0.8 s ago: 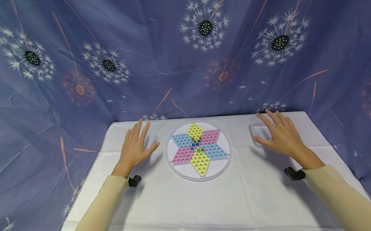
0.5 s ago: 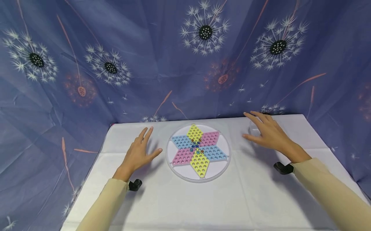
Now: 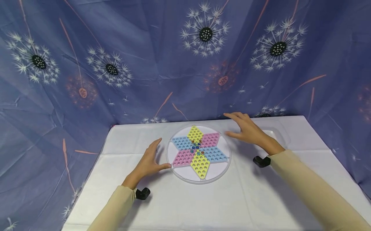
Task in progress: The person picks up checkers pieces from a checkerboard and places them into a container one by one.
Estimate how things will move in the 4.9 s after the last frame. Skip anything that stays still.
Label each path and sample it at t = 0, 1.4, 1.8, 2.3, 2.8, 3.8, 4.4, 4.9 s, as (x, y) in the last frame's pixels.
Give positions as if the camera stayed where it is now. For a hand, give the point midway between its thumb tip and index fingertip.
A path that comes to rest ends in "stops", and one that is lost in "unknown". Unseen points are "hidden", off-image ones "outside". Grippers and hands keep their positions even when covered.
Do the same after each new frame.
dark red glass marble: (201, 141) (199, 141) (199, 141) (199, 141) (199, 141) (200, 130) (199, 128) (201, 127)
left hand: (169, 152) (174, 159) stops
right hand: (229, 124) (203, 141) (203, 142) (203, 142) (203, 142) (204, 131) (203, 129) (205, 128)

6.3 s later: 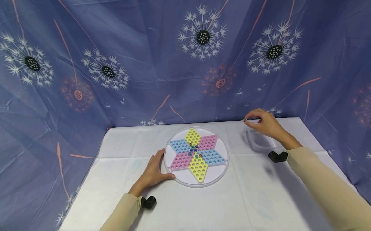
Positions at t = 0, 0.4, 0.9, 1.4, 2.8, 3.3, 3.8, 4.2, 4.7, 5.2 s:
dark red glass marble: (245, 121) (258, 120) (260, 122) (254, 129) (253, 139) stops
right hand: (248, 122) (262, 122) (264, 123) (259, 129) (257, 131) (257, 131) (257, 127) (257, 124) (255, 122) (246, 122)

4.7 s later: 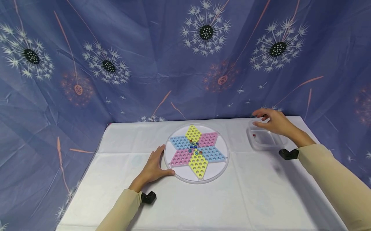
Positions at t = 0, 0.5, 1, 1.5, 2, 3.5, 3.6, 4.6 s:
right hand: (257, 120) (247, 120) (232, 123) (218, 129) (208, 135) (203, 154) (203, 154) (205, 152)

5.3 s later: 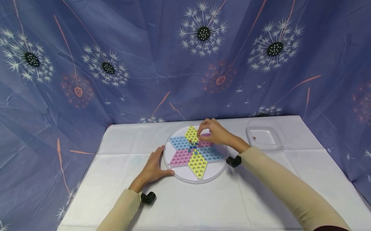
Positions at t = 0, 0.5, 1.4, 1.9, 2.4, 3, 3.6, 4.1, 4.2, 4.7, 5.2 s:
orange glass marble: (198, 137) (196, 132) (199, 131) (203, 128) (212, 125) (236, 120) (255, 120) (258, 121) (257, 122) (255, 128) (253, 133)
right hand: (202, 138) (200, 134) (202, 132) (206, 130) (215, 126) (239, 121) (258, 120) (261, 122) (261, 123) (259, 128) (256, 133)

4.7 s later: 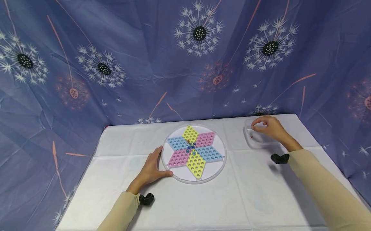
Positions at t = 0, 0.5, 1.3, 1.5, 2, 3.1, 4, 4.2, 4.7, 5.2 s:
orange glass marble: (252, 127) (251, 132) (250, 135) stops
right hand: (256, 127) (253, 132) (253, 131) (253, 131) (253, 129) (241, 124) (213, 131) (208, 133) (198, 140) (197, 145)

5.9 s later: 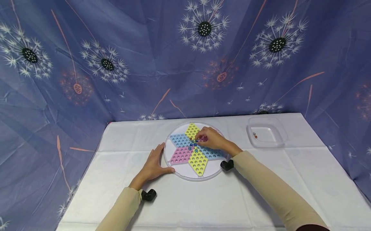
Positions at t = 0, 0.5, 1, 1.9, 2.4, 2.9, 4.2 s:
blue glass marble: (196, 141) (196, 141) (196, 137) (199, 135) (210, 131) (226, 126) (257, 122)
right hand: (199, 143) (199, 143) (199, 139) (202, 136) (213, 133) (230, 126) (261, 123)

